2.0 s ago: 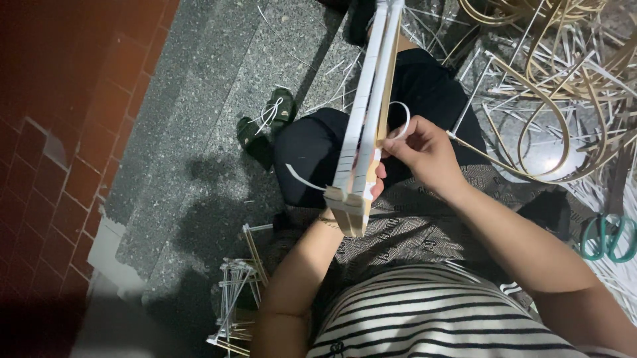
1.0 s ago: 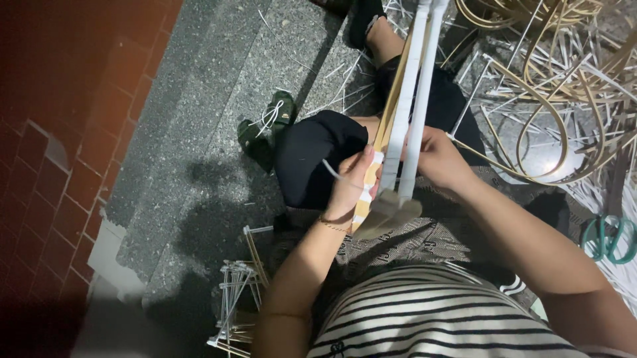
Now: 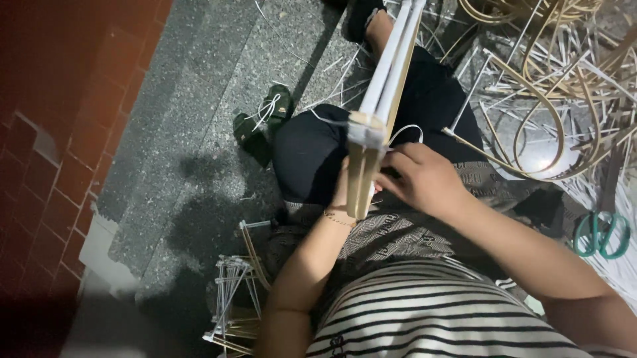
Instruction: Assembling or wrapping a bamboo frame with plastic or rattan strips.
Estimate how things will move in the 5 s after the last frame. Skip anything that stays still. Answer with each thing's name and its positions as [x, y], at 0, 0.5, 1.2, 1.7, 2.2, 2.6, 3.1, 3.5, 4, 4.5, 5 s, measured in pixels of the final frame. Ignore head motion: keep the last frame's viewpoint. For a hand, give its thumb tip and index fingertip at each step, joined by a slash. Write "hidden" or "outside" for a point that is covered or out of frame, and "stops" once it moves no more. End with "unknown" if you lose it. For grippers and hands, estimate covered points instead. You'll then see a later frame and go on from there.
bamboo arch frame with white bindings: [378, 109] [366, 110] [327, 85] [333, 100] [348, 111] [382, 108] [460, 132] [432, 178] [417, 187] [420, 182] [406, 176]
green-handled scissors: [603, 209] [603, 209] [611, 212] [612, 229] [479, 211] [544, 212] [588, 203] [588, 203] [588, 203] [576, 188] [603, 198]
white plastic binding strip: [408, 129] [382, 148] [388, 199] [426, 229] [439, 238] [435, 92] hidden hidden hidden hidden hidden
left hand: [371, 158]/[380, 158] [363, 151]/[378, 150] [382, 137]/[391, 138] [407, 147]/[410, 144] [414, 155]/[414, 158] [402, 151]/[404, 145] [382, 154]/[380, 141] [368, 138]/[358, 121] [364, 144]/[366, 134] [386, 140]/[391, 108] [373, 132]/[374, 109]
right hand: [380, 180]/[389, 166] [387, 198]/[385, 191] [604, 221]/[631, 213] [569, 235]/[605, 220] [474, 233]/[499, 201] [529, 199]/[552, 199] [503, 165]/[526, 127] [480, 181]/[478, 157] [475, 185]/[473, 187] [571, 214]/[595, 186] [567, 212]/[609, 199]

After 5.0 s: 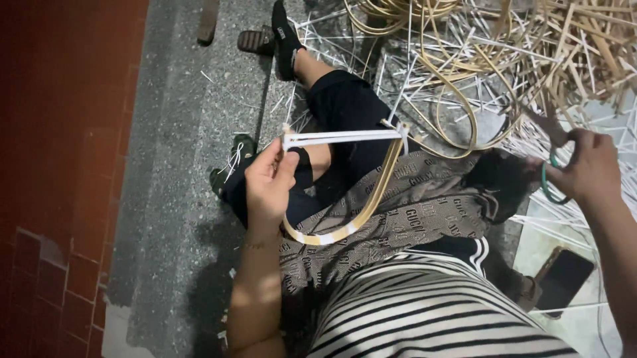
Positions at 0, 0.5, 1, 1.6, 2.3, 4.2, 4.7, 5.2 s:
bamboo arch frame with white bindings: [340, 184] [336, 186] [325, 177] [328, 286] [342, 292] [222, 316] hidden hidden
green-handled scissors: [552, 144] [440, 152] [469, 148] [408, 209] [405, 219] hidden [577, 214] [577, 214]
pair of bamboo arches with white crossbars: [438, 107] [438, 107] [438, 107] [438, 107] [438, 107] [438, 107] [438, 107] [483, 111]
single bamboo arch with white crossbar: [479, 94] [479, 94] [479, 94] [479, 94] [479, 94] hidden hidden [530, 135]
left hand: [296, 156]/[294, 137] [292, 152]/[296, 142] [269, 142]/[274, 134] [331, 201]/[332, 212] [333, 205]/[346, 194] outside/[178, 353] [200, 332]/[200, 329] unknown
right hand: [527, 167]/[559, 144] [447, 175]/[450, 144] [454, 170]/[461, 149] [403, 233]/[399, 204] [391, 235]/[383, 204] unknown

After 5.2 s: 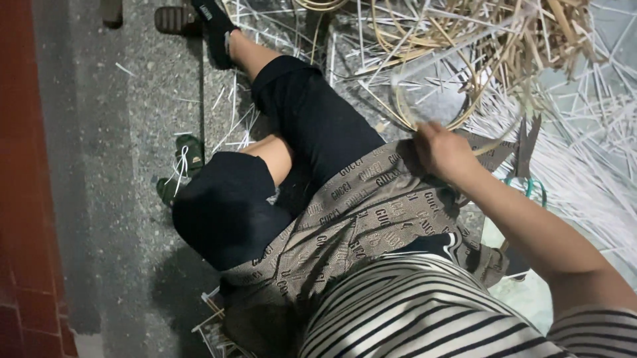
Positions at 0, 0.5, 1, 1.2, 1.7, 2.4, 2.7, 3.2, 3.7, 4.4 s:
green-handled scissors: [525, 174] [525, 174] [525, 174] [525, 174] [525, 174] [516, 163] [510, 178] [465, 235] [490, 183] [458, 130]
pair of bamboo arches with white crossbars: [433, 89] [442, 93] [418, 169] [372, 141] [287, 138] [256, 97] [275, 99] [321, 164] [282, 126] [296, 129]
single bamboo arch with white crossbar: [478, 104] [458, 89] [452, 181] [441, 105] [413, 77] stops
right hand: [418, 140]/[420, 128] [406, 117]/[409, 113] [438, 176]/[439, 136] [538, 84]/[594, 28] [445, 22]/outside [500, 185]/[527, 164] [504, 204]/[538, 181] [466, 255]/[458, 216] [468, 178]/[482, 163] [365, 148]/[359, 124]

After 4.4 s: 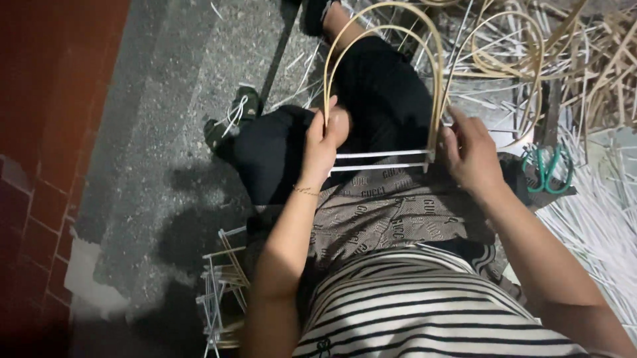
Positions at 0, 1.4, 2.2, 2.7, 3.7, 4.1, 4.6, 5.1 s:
pair of bamboo arches with white crossbars: [383, 94] [383, 99] [381, 97] [382, 102] [380, 98] [341, 122] [344, 139] [352, 144]
left hand: [337, 119]/[335, 99] [330, 114]/[336, 99] [331, 114]/[336, 100] [331, 115]/[334, 100] [332, 119]/[331, 97] [296, 161]/[296, 141] [300, 165]/[299, 153] [306, 167]/[301, 155]
right hand: [445, 135]/[449, 109] [431, 121]/[430, 112] [429, 121]/[430, 100] [428, 120]/[427, 96] [427, 122]/[428, 120] [385, 141]/[380, 128] [391, 153]/[390, 138] [396, 158]/[395, 141]

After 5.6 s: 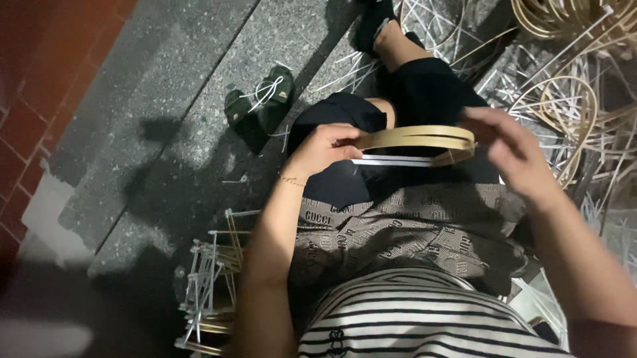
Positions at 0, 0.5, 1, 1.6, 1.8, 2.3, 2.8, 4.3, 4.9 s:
green-handled scissors: [597, 204] [597, 204] [597, 204] [597, 204] [597, 204] [597, 204] [597, 204] [597, 268] [549, 271]
pair of bamboo arches with white crossbars: [410, 144] [408, 144] [400, 142] [409, 135] [418, 138] [441, 130] [430, 135] stops
long white plastic strip: hidden hidden hidden hidden hidden hidden [553, 298] [436, 78] [447, 94]
left hand: [363, 155]/[366, 138] [359, 151]/[362, 137] [355, 151]/[360, 136] [401, 150]/[406, 116] [414, 139]/[417, 119] [421, 116]/[424, 98] [466, 259]/[479, 253] [547, 138]/[546, 132] [545, 159]/[551, 157]
right hand: [480, 148]/[463, 117] [440, 127]/[446, 141] [441, 143]/[453, 130] [438, 142]/[459, 121] [440, 147]/[461, 122] [610, 305]/[609, 302] [540, 312]/[540, 313] [573, 253]/[592, 233] [519, 260]/[527, 242]

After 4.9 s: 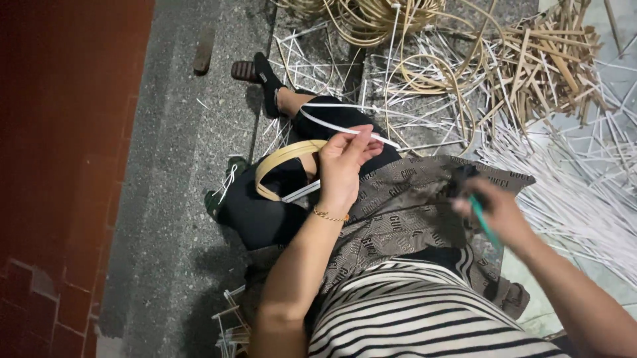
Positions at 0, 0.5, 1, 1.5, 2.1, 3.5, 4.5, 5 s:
green-handled scissors: [478, 209] [451, 184] [451, 184] [451, 184] [451, 184] [451, 184] [451, 184] hidden
pair of bamboo arches with white crossbars: [294, 169] [294, 169] [294, 169] [307, 172] [314, 172] [312, 180] [321, 181] [316, 179]
long white plastic strip: [328, 123] [417, 181] [263, 162] [336, 181] [410, 200] [307, 144] [347, 118] [292, 143]
left hand: [364, 134]/[370, 130] [390, 189]/[385, 194] [83, 253]/[102, 244] [288, 186]/[278, 157] [296, 178]/[281, 167] [293, 185]/[288, 168] [306, 191]/[300, 174] [303, 187]/[301, 174]
right hand: [453, 214]/[459, 194] [420, 173]/[408, 159] unknown

